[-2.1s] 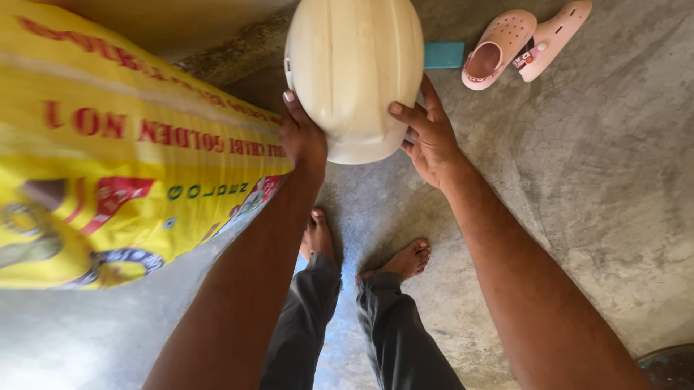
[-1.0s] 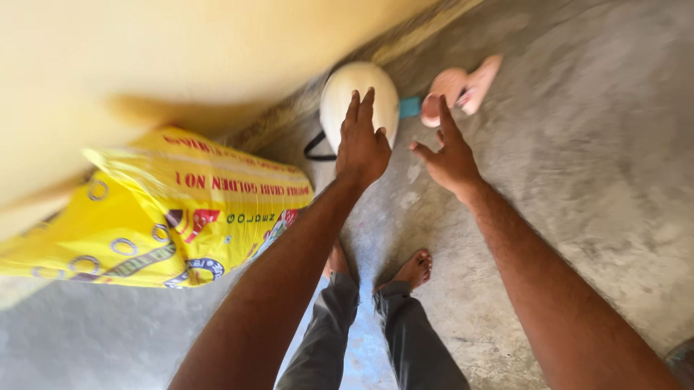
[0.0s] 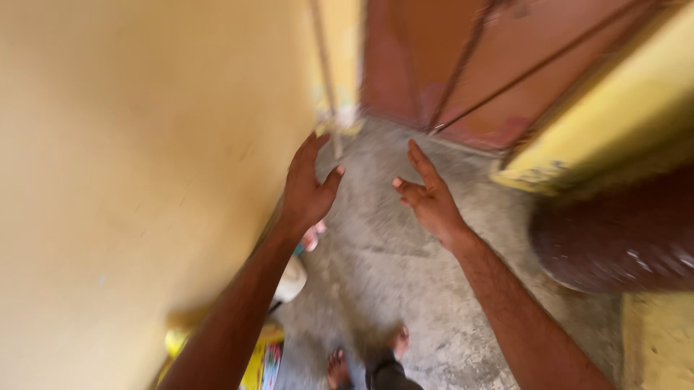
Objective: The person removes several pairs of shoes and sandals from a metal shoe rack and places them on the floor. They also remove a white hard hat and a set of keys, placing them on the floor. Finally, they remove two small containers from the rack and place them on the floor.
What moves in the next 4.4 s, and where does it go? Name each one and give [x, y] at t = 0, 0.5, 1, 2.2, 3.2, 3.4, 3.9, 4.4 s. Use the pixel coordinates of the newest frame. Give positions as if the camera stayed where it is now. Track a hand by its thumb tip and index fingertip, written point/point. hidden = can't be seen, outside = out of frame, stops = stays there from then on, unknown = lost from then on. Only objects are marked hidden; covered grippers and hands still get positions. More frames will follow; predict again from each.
left hand: [339, 168]/[325, 135] [544, 191]/[543, 139] outside outside outside outside outside outside
right hand: [398, 181]/[414, 142] [649, 237]/outside outside outside outside outside unknown

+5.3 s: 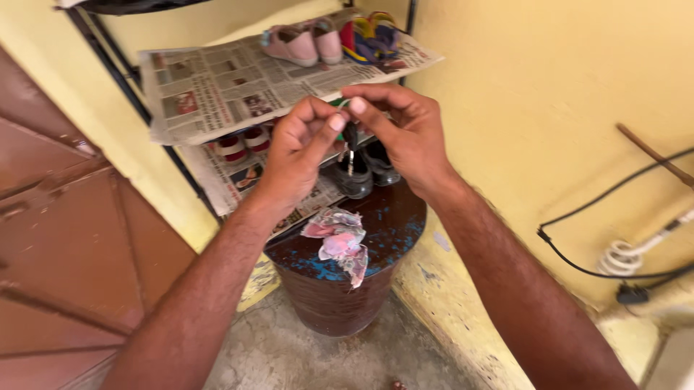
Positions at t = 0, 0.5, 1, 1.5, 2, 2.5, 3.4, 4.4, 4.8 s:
keys on a ring: [349, 134] [514, 148] [600, 133] [620, 128] [633, 137] [621, 147] [640, 155] hidden hidden
left hand: [338, 119]/[337, 122] [505, 141]/[506, 141] [593, 127]/[592, 127] [614, 121]/[616, 118] [624, 138]/[623, 132] [615, 145]/[610, 141] [546, 117]/[542, 107] outside [224, 0]/outside
right hand: [357, 107]/[349, 94] [593, 147]/[577, 143] [666, 139]/[625, 140] [659, 140]/[636, 140] [649, 139]/[632, 138] [629, 150]/[615, 154] [575, 165]/[590, 156] outside outside

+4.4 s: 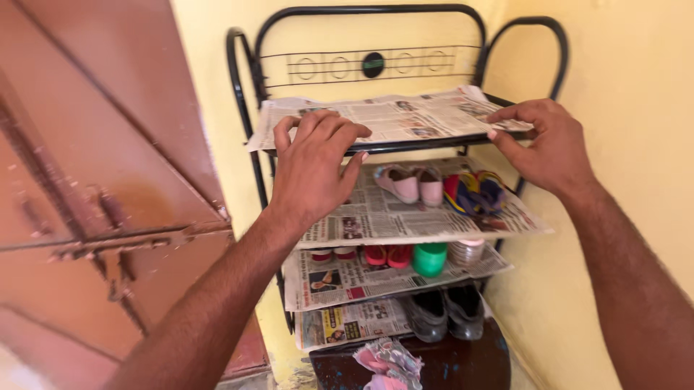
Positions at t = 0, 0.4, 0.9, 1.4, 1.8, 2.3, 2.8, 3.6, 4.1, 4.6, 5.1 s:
pink child's shoe with flowers: [397, 182] [397, 182] [397, 182] [406, 182] [388, 181] [388, 216] [386, 212] [349, 309] outside outside outside
pink child's shoe with flowers: [429, 185] [429, 185] [429, 185] [436, 178] [434, 189] [414, 211] [408, 201] [379, 272] outside outside outside
left hand: [360, 156]/[363, 135] [354, 155]/[354, 139] [402, 213]/[404, 186] [413, 197]/[417, 180] [394, 212]/[398, 197] [381, 227]/[394, 202] [388, 246]/[371, 202] [329, 306]/[372, 280] outside outside outside
right hand: [495, 135]/[494, 120] [495, 135]/[492, 124] [449, 194]/[439, 168] [457, 197]/[446, 183] [459, 207]/[453, 190] [424, 229]/[404, 195] [404, 228]/[404, 211] [407, 361]/[406, 330] outside outside outside

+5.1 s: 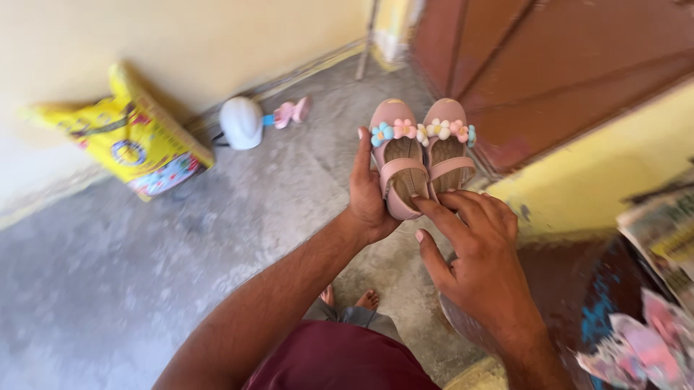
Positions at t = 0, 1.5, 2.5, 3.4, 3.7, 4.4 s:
pink child's shoe with flowers: [399, 158] [279, 136] [289, 151] [289, 138] stops
pink child's shoe with flowers: [449, 149] [304, 138] [303, 152] [308, 139] stops
left hand: [357, 130]/[422, 135] [245, 101]/[263, 113] [284, 149]/[284, 148] [278, 86]/[279, 90] [257, 29]/[267, 39] [236, 14]/[266, 35]
right hand: [422, 239]/[421, 202] [254, 123]/[262, 121] [285, 152]/[288, 150] [288, 110]/[299, 100] [271, 63]/[287, 49] [241, 81]/[272, 56]

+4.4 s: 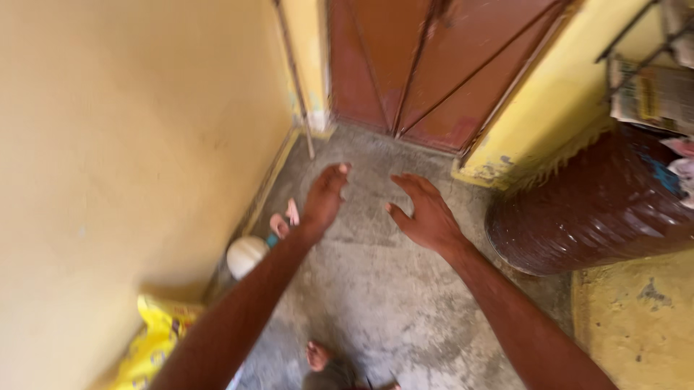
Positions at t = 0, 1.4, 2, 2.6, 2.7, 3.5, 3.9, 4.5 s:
left hand: [345, 165]/[353, 165] outside outside outside outside outside outside outside
right hand: [388, 206]/[393, 173] outside outside outside outside outside outside outside

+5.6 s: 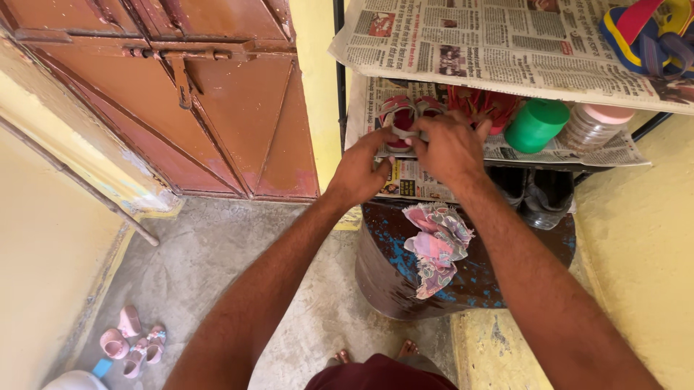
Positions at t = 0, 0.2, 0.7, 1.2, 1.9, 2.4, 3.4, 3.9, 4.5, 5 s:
red and beige child's sandal: [398, 119] [401, 122] [351, 205] [246, 316] outside outside outside [74, 316] [59, 300] [59, 300]
red and beige child's sandal: [429, 110] [430, 118] [385, 182] [287, 262] outside outside [46, 355] [111, 309] [122, 282] [122, 282]
left hand: [387, 160]/[393, 135] [376, 166]/[380, 152] [313, 191]/[364, 181] [220, 294]/[266, 262] outside outside [23, 374]/[22, 372] [100, 320]/[107, 320] [115, 315]/[114, 315] [88, 317]/[86, 313]
right hand: [410, 144]/[415, 134] [415, 138]/[421, 126] [381, 230]/[381, 219] [306, 339]/[287, 321] outside outside [40, 367]/[48, 360] [108, 316]/[113, 313] [126, 322]/[127, 312] [101, 317]/[104, 305]

